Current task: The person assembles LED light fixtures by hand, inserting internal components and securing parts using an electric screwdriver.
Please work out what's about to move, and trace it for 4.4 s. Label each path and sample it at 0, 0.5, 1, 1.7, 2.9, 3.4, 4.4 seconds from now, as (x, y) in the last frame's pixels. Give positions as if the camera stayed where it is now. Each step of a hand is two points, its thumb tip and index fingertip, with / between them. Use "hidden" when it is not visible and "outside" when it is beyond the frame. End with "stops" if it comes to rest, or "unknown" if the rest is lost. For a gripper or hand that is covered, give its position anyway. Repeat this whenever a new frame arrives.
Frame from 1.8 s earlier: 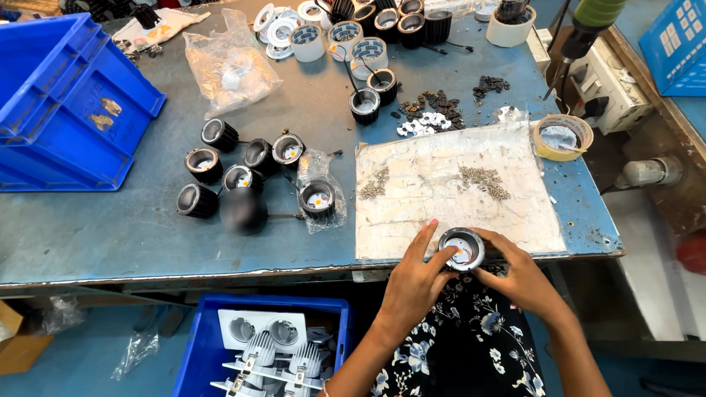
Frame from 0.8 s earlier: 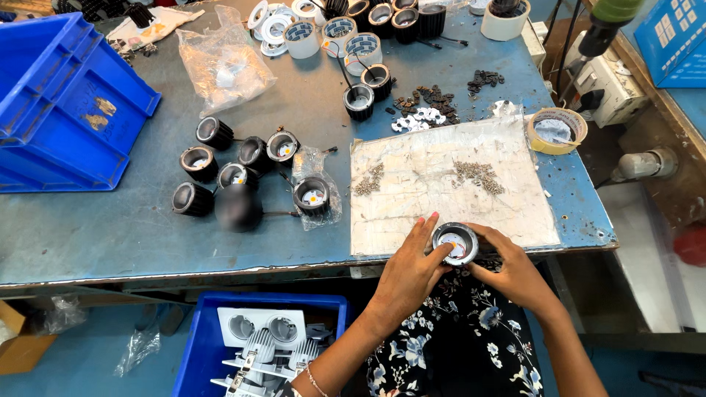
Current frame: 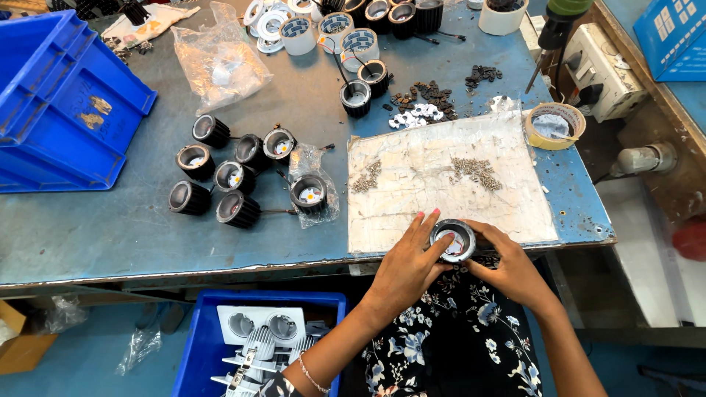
small metal screw: hidden hidden hidden (412, 179) (517, 127) (554, 90) (550, 113)
right hand: (464, 266)/(463, 222) (463, 265)/(462, 221) (466, 268)/(465, 223) (419, 183)/(416, 178) (518, 129)/(519, 127) (551, 95)/(554, 93) (545, 117)/(563, 120)

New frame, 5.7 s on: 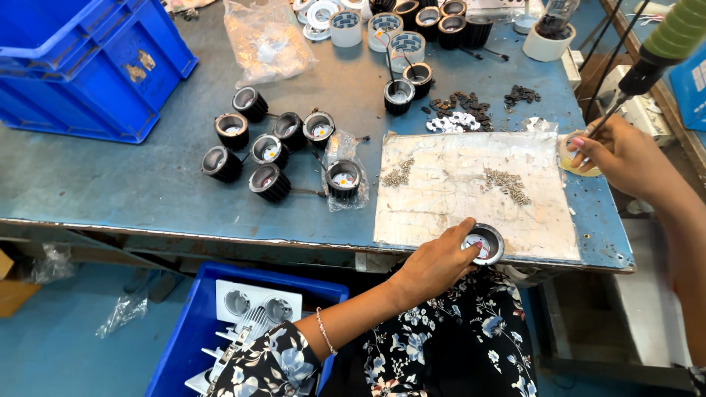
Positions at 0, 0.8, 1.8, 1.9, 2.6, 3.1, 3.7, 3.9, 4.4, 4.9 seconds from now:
black finned LED housing with wire: (482, 244) (484, 245) (483, 243) (483, 245) (484, 243) (472, 198) stops
green electric screwdriver: (667, 44) (672, 46) (692, 54) (687, 49) hidden outside hidden hidden hidden hidden
small metal screw: (576, 146) (571, 159) hidden hidden hidden hidden hidden hidden hidden hidden
small metal screw: hidden hidden hidden hidden hidden hidden hidden hidden (414, 159) (473, 233)
left hand: (471, 269)/(475, 249) (476, 272)/(477, 249) (476, 270)/(479, 247) (475, 270)/(479, 247) (480, 270)/(482, 248) (468, 225)/(471, 201) (400, 181)/(403, 178) (401, 176)/(405, 174) (419, 166)/(413, 168) (464, 232)/(455, 201)
right hand: (575, 142)/(584, 142) outside/(670, 26) (590, 147)/(553, 156) (583, 150)/(550, 157) (630, 141)/(578, 137) outside outside outside/(698, 196) outside/(679, 184) outside/(654, 150)

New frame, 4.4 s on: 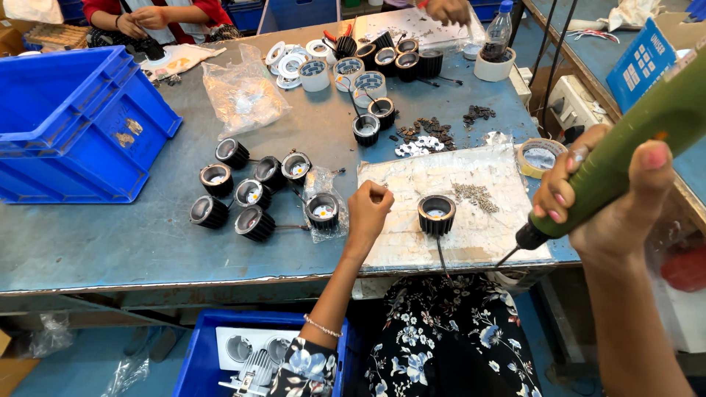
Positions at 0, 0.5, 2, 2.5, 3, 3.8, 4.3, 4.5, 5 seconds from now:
black finned LED housing with wire: (436, 214) (436, 214) (445, 234) (446, 235) (441, 234) (403, 225) (435, 237) stops
green electric screwdriver: (629, 149) (593, 132) (574, 132) (551, 143) (593, 125) (615, 127) (595, 123) (584, 125) (575, 124)
small metal screw: (385, 186) (443, 246) hidden hidden hidden hidden hidden hidden hidden
left hand: (390, 192)/(385, 194) (434, 246)/(423, 219) (459, 253)/(443, 212) (460, 256)/(445, 214) (448, 258)/(433, 203) (431, 225)/(385, 207) (457, 255)/(425, 229) (443, 262)/(428, 235) (440, 259)/(426, 237)
right hand: (663, 158)/(580, 182) (653, 146)/(547, 158) (569, 158)/(516, 161) (537, 169)/(498, 172) (660, 123)/(564, 141) (677, 125)/(573, 152) (654, 118)/(565, 150) (638, 118)/(558, 153) (625, 115)/(550, 150)

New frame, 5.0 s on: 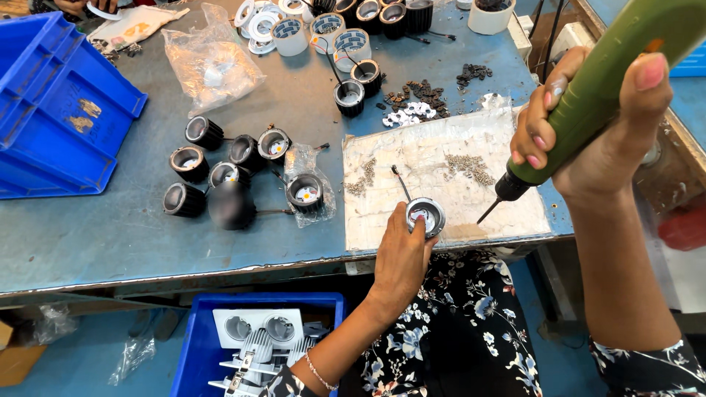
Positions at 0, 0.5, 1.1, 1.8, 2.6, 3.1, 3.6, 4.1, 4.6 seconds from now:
green electric screwdriver: (596, 88) (542, 89) (497, 75) (464, 86) (433, 96) (433, 98) (436, 99) (449, 97) (482, 92)
left hand: (433, 240)/(418, 217) (433, 239)/(419, 221) (438, 235)/(421, 219) (435, 236)/(421, 222) (436, 236)/(422, 222) (437, 238)/(423, 222) (437, 238)/(423, 222) (437, 239)/(422, 221) (444, 240)/(423, 201)
right hand: (670, 76)/(560, 120) (593, 90)/(509, 110) (490, 106)/(459, 118) (446, 115)/(430, 126) (415, 114)/(414, 134) (414, 125)/(414, 140) (416, 125)/(416, 139) (435, 119)/(421, 136) (468, 126)/(448, 127)

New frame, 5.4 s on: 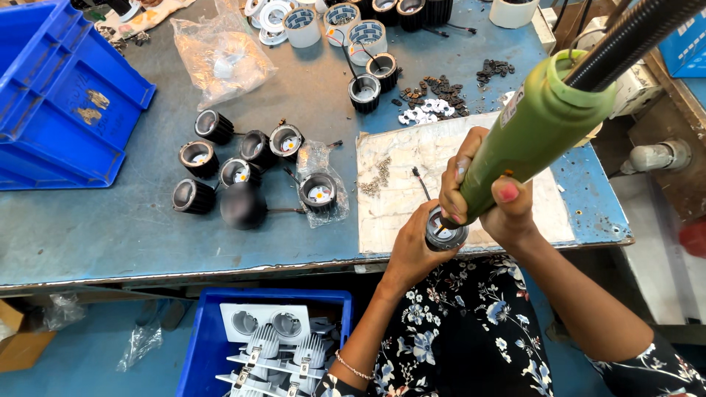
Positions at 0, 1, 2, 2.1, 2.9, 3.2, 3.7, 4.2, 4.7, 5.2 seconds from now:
black finned LED housing with wire: (446, 229) (444, 232) (444, 229) (444, 228) (445, 230) (445, 229) (449, 237) (466, 252) (457, 258) (450, 220)
green electric screwdriver: (527, 135) (480, 155) (534, 122) (532, 123) (534, 126) (527, 124) (631, 74) outside stops
left hand: (463, 247)/(445, 202) (465, 243)/(442, 210) (464, 245)/(440, 204) (463, 245)/(439, 204) (463, 247)/(438, 204) (461, 249)/(441, 206) (470, 257)/(454, 211) (477, 276)/(464, 224) (443, 259)/(459, 235) (437, 238)/(428, 195)
right hand: (505, 186)/(467, 172) (461, 208)/(438, 181) (507, 165)/(481, 151) (502, 169)/(477, 153) (533, 175)/(478, 166) (531, 168)/(475, 164) (703, 51)/(613, 45) (474, 242)/(472, 218) (463, 249)/(463, 228) (449, 245)/(463, 203)

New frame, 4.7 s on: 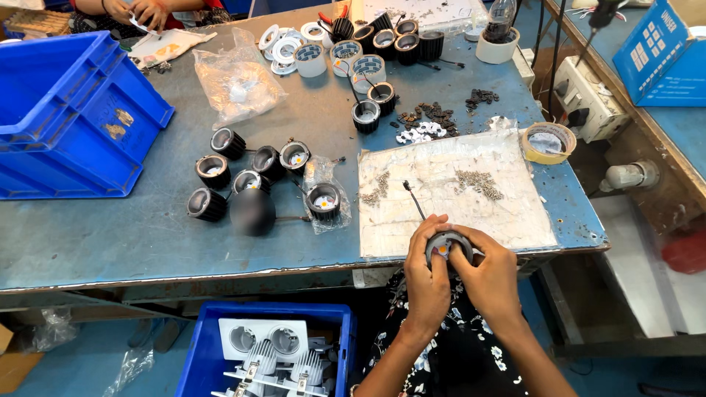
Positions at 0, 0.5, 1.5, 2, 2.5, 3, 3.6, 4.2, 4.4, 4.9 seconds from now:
black finned LED housing with wire: (448, 251) (441, 219) (428, 220) (425, 217) (428, 217) (428, 215) (426, 214) (429, 216) (427, 219) (422, 218)
small black plastic clip: hidden hidden hidden hidden hidden hidden (448, 127) (436, 197) (430, 209) (428, 210)
left hand: (435, 251)/(448, 229) (430, 235)/(421, 197) (443, 239)/(412, 195) (437, 235)/(418, 203) (436, 234)/(432, 211) (438, 231)/(432, 215) (434, 232)/(431, 213) (436, 235)/(433, 222) (435, 237)/(432, 221) (433, 235)/(429, 218)
right hand: (453, 245)/(453, 227) (440, 242)/(452, 203) (433, 201)/(436, 199) (440, 240)/(439, 229) (443, 246)/(440, 236) (463, 134)/(455, 127) (448, 126)/(453, 123) (442, 198)/(440, 190) (440, 211)/(439, 204) (444, 219)/(438, 212)

